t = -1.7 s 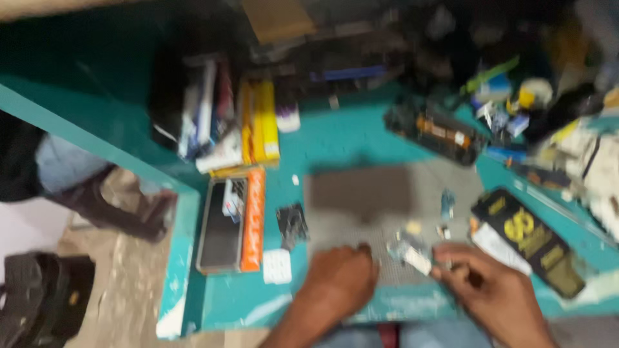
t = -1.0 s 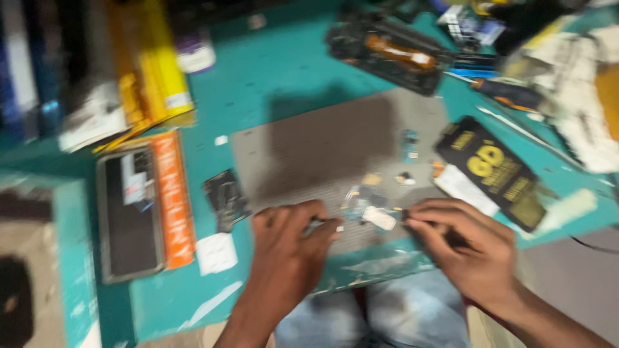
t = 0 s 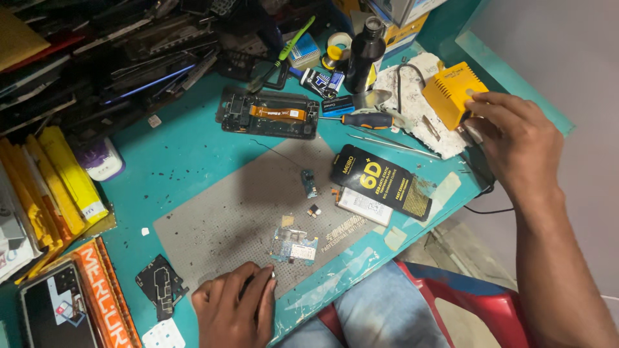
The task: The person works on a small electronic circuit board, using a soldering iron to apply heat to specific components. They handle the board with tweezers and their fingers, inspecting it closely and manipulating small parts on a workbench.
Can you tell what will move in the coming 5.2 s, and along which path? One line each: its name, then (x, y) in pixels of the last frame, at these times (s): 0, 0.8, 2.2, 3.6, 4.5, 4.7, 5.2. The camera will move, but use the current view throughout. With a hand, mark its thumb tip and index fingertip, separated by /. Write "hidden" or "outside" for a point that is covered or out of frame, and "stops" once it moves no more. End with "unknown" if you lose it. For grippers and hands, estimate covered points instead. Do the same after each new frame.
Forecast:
right hand: (474, 120)/(476, 110) (481, 114)/(491, 108) (446, 287)/(434, 269) (388, 197)/(394, 177) (388, 207)/(391, 188) (388, 218)/(390, 197) (368, 324)/(350, 307)

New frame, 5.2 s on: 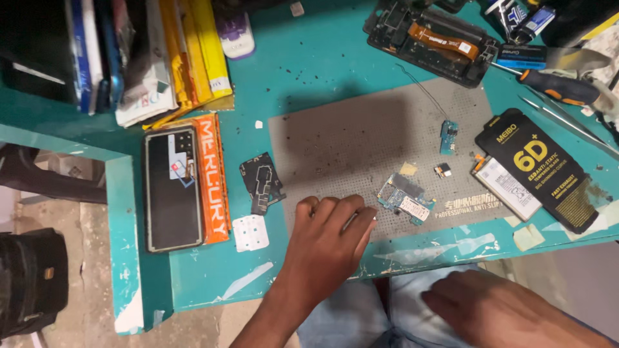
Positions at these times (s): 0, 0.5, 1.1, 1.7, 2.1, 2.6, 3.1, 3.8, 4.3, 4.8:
blue phone circuit board: (405, 199) (406, 193) (408, 188) stops
metal tweezers: hidden hidden hidden (316, 206) (315, 208) (320, 207) (320, 208) (320, 207) (304, 204) (309, 195)
left hand: (369, 229)/(371, 212) (362, 222)/(368, 197) (361, 221)/(363, 192) (361, 215)/(364, 193) (363, 214)/(364, 195) (366, 217)/(366, 198) (367, 218)/(369, 193) (366, 222)/(372, 196) (354, 209)/(358, 191) (337, 206)/(336, 186)
right hand: (451, 317)/(434, 289) (438, 201)/(436, 186) (432, 218)/(423, 202) (426, 214)/(418, 196) (425, 214)/(418, 198) (426, 215)/(418, 198) (427, 216)/(420, 200) (428, 217)/(420, 200) (430, 215)/(421, 199) (432, 212)/(420, 196)

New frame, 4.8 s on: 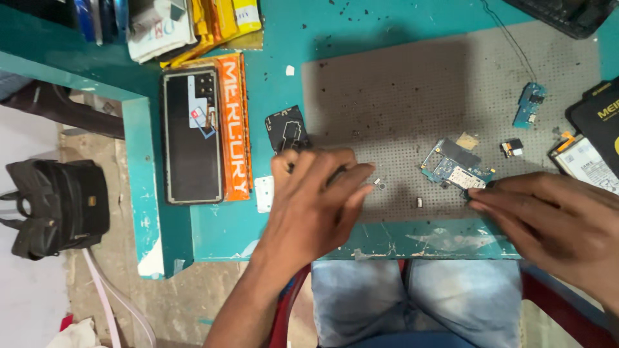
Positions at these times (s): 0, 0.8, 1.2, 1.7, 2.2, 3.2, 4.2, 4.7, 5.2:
blue phone circuit board: (456, 167) (450, 168) (453, 166) (454, 166) (453, 165) (481, 143) (483, 140) (482, 142) (476, 146)
metal tweezers: (335, 175) (351, 183) (353, 180) (355, 179) (313, 173) (310, 182) stops
left hand: (367, 192)/(370, 170) (356, 199)/(378, 179) (359, 195)/(379, 178) (366, 191)/(380, 175) (372, 191)/(382, 171) (361, 194)/(367, 175) stops
right hand: (486, 210)/(476, 190) (484, 210)/(477, 189) (486, 210)/(479, 191) (485, 209)/(484, 189) (479, 205)/(490, 182) (520, 166)/(523, 161) (521, 165)/(529, 159) (520, 168)/(527, 163) (511, 170)/(515, 161)

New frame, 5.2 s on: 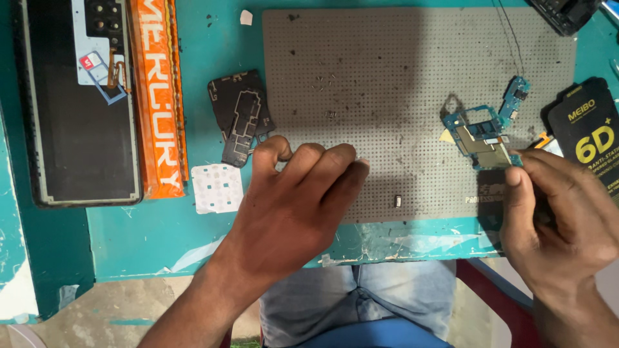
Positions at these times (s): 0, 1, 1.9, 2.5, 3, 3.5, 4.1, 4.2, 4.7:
blue phone circuit board: (480, 138) (480, 138) (453, 151) (438, 162) stops
metal tweezers: (280, 166) (280, 165) (286, 163) (291, 161) (294, 162) (295, 162) (298, 163) (298, 163) hidden
left hand: (344, 189)/(359, 165) (347, 187)/(361, 162) (343, 186)/(373, 160) (354, 186)/(378, 162) (359, 189)/(378, 164) (363, 189)/(378, 167) (362, 192)/(377, 169) (364, 192)/(378, 169) (404, 227)/(404, 208)
right hand: (515, 172)/(521, 163) (514, 173)/(522, 163) (481, 191)/(492, 182) (467, 204)/(472, 196) (466, 201)/(480, 193) (468, 200)/(481, 188) (473, 197)/(482, 190) (474, 198)/(483, 189) (502, 185)/(498, 170)

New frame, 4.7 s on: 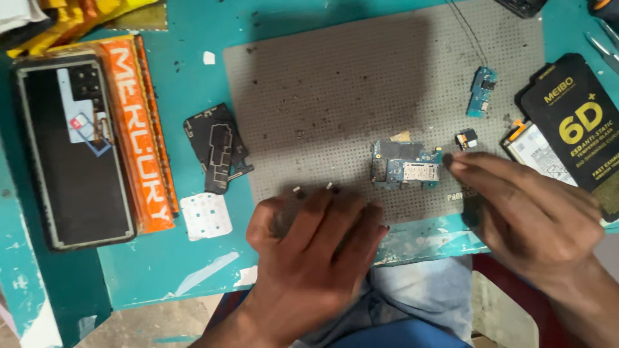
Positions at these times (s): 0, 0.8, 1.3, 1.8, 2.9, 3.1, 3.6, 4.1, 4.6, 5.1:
blue phone circuit board: (406, 163) (408, 166) (412, 165) (412, 165) (408, 164) (407, 169) (408, 164) (408, 161) (404, 162) (390, 152)
left hand: (377, 229)/(371, 211) (371, 231)/(372, 212) (367, 231)/(372, 208) (367, 233)/(374, 208) (374, 231)/(376, 208) (370, 236)/(376, 210) (373, 234)/(378, 213) (386, 232)/(385, 220) (379, 223)/(376, 212) (364, 200)/(352, 197)
right hand: (472, 176)/(461, 163) (435, 198)/(452, 154) (435, 203)/(460, 151) (436, 200)/(462, 153) (439, 199)/(451, 165) (439, 203)/(450, 167) (443, 203)/(457, 166) (457, 210)/(474, 173) (461, 220)/(478, 193) (438, 211)/(446, 172)

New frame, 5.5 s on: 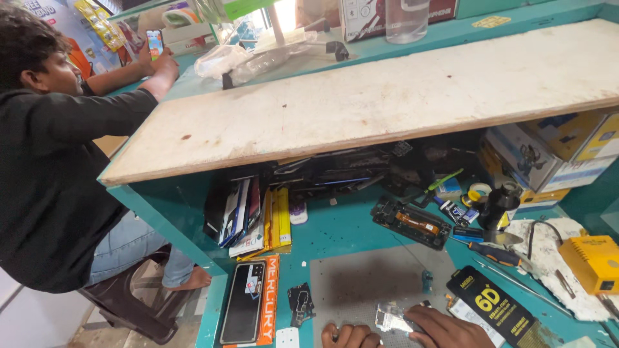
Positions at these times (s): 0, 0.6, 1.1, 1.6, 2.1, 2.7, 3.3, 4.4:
blue phone circuit board: (395, 319) (396, 320) (403, 318) (409, 317) stops
metal tweezers: hidden hidden hidden hidden (350, 332) (361, 333) (376, 336) hidden
left hand: (379, 340)/(372, 340) (372, 337)/(368, 340) outside/(369, 336) (364, 335)/(361, 328) (352, 331)/(352, 323) (348, 334)/(353, 324) (374, 339)/(371, 327) outside
right hand: (413, 334)/(411, 311) (413, 333)/(407, 309) (426, 335)/(427, 317) outside outside outside outside outside

